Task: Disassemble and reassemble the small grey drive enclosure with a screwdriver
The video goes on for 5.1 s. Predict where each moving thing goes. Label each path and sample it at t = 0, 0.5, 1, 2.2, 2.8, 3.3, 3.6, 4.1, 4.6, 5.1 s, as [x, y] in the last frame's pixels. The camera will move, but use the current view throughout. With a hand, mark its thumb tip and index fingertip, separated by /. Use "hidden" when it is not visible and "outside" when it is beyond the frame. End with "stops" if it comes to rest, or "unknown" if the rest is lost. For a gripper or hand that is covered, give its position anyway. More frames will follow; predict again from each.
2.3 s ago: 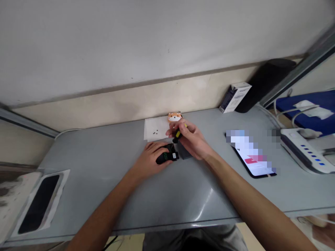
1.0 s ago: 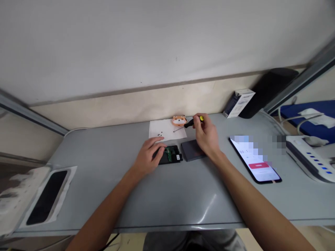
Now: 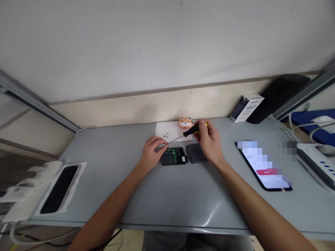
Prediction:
black and yellow screwdriver: [192, 130] [191, 131] [188, 134] [168, 137] [178, 135] [172, 136] [171, 135] [175, 134] [178, 132] [172, 132]
left hand: [167, 144]/[167, 145] [166, 144]/[167, 145] [157, 145]/[166, 141] [162, 149]/[167, 152] [161, 149]/[166, 151] [162, 148]/[166, 151] [162, 148]/[166, 151] [162, 148]/[165, 151] [161, 147]/[166, 148] [165, 154]/[159, 161]
right hand: [200, 120]/[194, 127] [198, 121]/[192, 127] [194, 125]/[189, 129] [162, 130]/[168, 133] [178, 123]/[179, 128] [168, 128]/[171, 133] [161, 125]/[168, 131] [169, 124]/[176, 126] [169, 121]/[178, 126] [174, 119]/[164, 125]

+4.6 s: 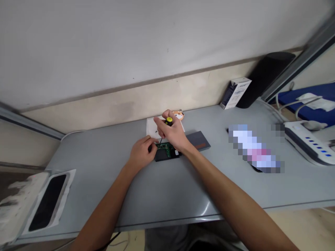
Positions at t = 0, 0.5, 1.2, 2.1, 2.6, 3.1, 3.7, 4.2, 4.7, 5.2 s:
black and yellow screwdriver: [166, 127] [160, 127] [161, 128] [163, 132] [174, 110] [193, 139] [182, 139] [177, 126] [180, 125] [184, 131]
enclosure base with green circuit board: [167, 152] [166, 152] [167, 151] [167, 152] [165, 154] [171, 154] [174, 159] [174, 155] [170, 148] [170, 150]
grey enclosure cover with red lettering: [197, 142] [197, 142] [197, 142] [197, 142] [197, 142] [187, 145] [174, 152] [173, 150] [171, 141] [170, 143]
left hand: [153, 144]/[158, 144] [157, 151]/[152, 159] [155, 148]/[153, 158] [155, 144]/[158, 148] [159, 152]/[159, 144] [161, 162]/[161, 142] [167, 165]/[167, 141] [166, 154]/[167, 149] [158, 140]/[162, 148] [148, 141]/[155, 140]
right hand: [154, 116]/[166, 120] [159, 113]/[151, 121] [159, 113]/[158, 118] [161, 119]/[159, 125] [160, 108]/[161, 112] [187, 151]/[183, 142] [170, 142]/[170, 140] [178, 120]/[177, 125] [184, 116]/[180, 123] [186, 115]/[183, 128]

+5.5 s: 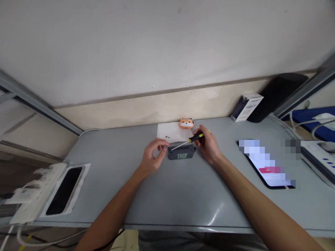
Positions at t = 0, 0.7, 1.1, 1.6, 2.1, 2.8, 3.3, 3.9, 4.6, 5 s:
black and yellow screwdriver: [196, 137] [194, 138] [190, 134] [191, 134] [206, 134] [205, 135] [205, 136] [189, 134] [187, 135] [193, 131]
enclosure base with green circuit board: [181, 154] [181, 154] [181, 154] [178, 154] [177, 153] [176, 152] [176, 153] [177, 152] [174, 153] [179, 154]
grey enclosure cover with red lettering: [181, 148] [182, 148] [181, 147] [178, 148] [177, 147] [177, 147] [176, 148] [177, 147] [174, 147] [176, 151]
left hand: [166, 147]/[169, 148] [167, 151]/[171, 153] [166, 153]/[171, 154] [165, 152]/[168, 154] [176, 152]/[179, 153] [177, 151]/[181, 149] [178, 151]/[183, 150] [177, 151]/[182, 152] [164, 150]/[167, 145] [170, 145]/[170, 148]
right hand: [198, 123]/[194, 134] [196, 123]/[193, 135] [193, 125]/[190, 132] [195, 124]/[191, 131] [208, 123]/[208, 129] [207, 125]/[207, 130] [207, 125]/[207, 131] [190, 129]/[187, 133] [188, 131]/[184, 135] [198, 123]/[192, 129]

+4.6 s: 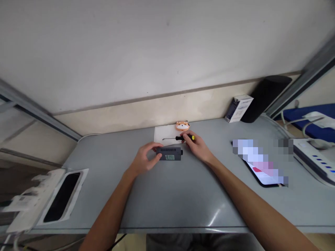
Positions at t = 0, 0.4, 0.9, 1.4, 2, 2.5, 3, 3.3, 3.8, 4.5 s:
black and yellow screwdriver: [182, 138] [188, 133] [191, 132] [202, 132] [197, 138] [192, 140] [187, 134] [180, 138] [199, 133] [203, 136]
enclosure base with green circuit board: [170, 155] [176, 156] [178, 160] [177, 157] [178, 153] [177, 153] [178, 153] [175, 152] [177, 152] [174, 152]
grey enclosure cover with red lettering: [170, 150] [172, 154] [176, 159] [179, 164] [177, 156] [177, 155] [178, 155] [175, 155] [178, 154] [175, 155]
left hand: [160, 153]/[164, 148] [166, 148]/[167, 151] [172, 171]/[174, 157] [170, 167]/[171, 154] [165, 147]/[167, 157] [165, 159]/[167, 150] [167, 158]/[170, 154] [164, 156]/[166, 155] [172, 156]/[179, 152] [170, 155]/[180, 147]
right hand: [182, 133]/[180, 137] [192, 125]/[187, 131] [195, 124]/[191, 130] [206, 123]/[207, 129] [201, 126]/[201, 133] [194, 129]/[193, 137] [188, 129]/[187, 134] [180, 135]/[179, 138] [204, 124]/[201, 130] [204, 127]/[205, 131]

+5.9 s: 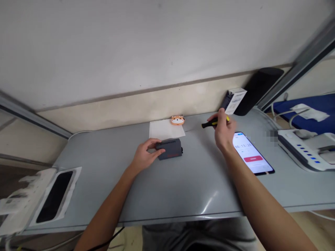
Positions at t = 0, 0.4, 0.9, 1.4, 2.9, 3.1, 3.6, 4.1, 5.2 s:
black and yellow screwdriver: [209, 123] [196, 150] [196, 151] [186, 156] [198, 136] [203, 132] [197, 134] [193, 138] [193, 134]
grey enclosure cover with red lettering: [170, 150] [173, 150] [173, 151] [172, 151] [171, 151] [171, 151] [171, 161] [166, 160] [173, 163]
left hand: [164, 149]/[161, 144] [164, 145]/[166, 145] [160, 144]/[165, 144] [162, 147]/[167, 148] [157, 134]/[158, 134] [154, 135]/[155, 134] [163, 151]/[172, 146] [160, 146]/[172, 147] [162, 141]/[165, 143]
right hand: [220, 107]/[209, 122] [183, 143]/[195, 156] [192, 138]/[196, 156] [182, 144]/[184, 160] [201, 121]/[196, 132] [208, 118]/[202, 129] [202, 119]/[196, 132] [194, 126]/[191, 138] [197, 122]/[193, 133]

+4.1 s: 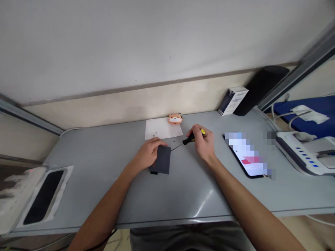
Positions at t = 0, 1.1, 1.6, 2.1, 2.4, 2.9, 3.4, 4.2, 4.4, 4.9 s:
black and yellow screwdriver: [189, 139] [190, 134] [186, 136] [193, 131] [198, 128] [199, 147] [191, 148] [199, 143] [190, 145] [190, 144]
grey enclosure cover with red lettering: [161, 160] [169, 164] [169, 164] [169, 164] [169, 164] [173, 159] [172, 154] [187, 151] stops
left hand: [156, 146]/[168, 147] [158, 141]/[161, 142] [163, 143]/[164, 144] [152, 131]/[153, 132] [149, 132]/[151, 133] [170, 171]/[172, 153] [174, 168]/[173, 149] [167, 168]/[172, 148] [169, 161]/[172, 144] [147, 138]/[151, 136]
right hand: [192, 126]/[188, 138] [195, 122]/[190, 133] [193, 121]/[187, 133] [200, 117]/[192, 128] [207, 115]/[198, 125] [192, 135]/[200, 150] [197, 135]/[189, 149] [203, 131]/[199, 144] [190, 134]/[190, 148] [190, 133]/[190, 145]

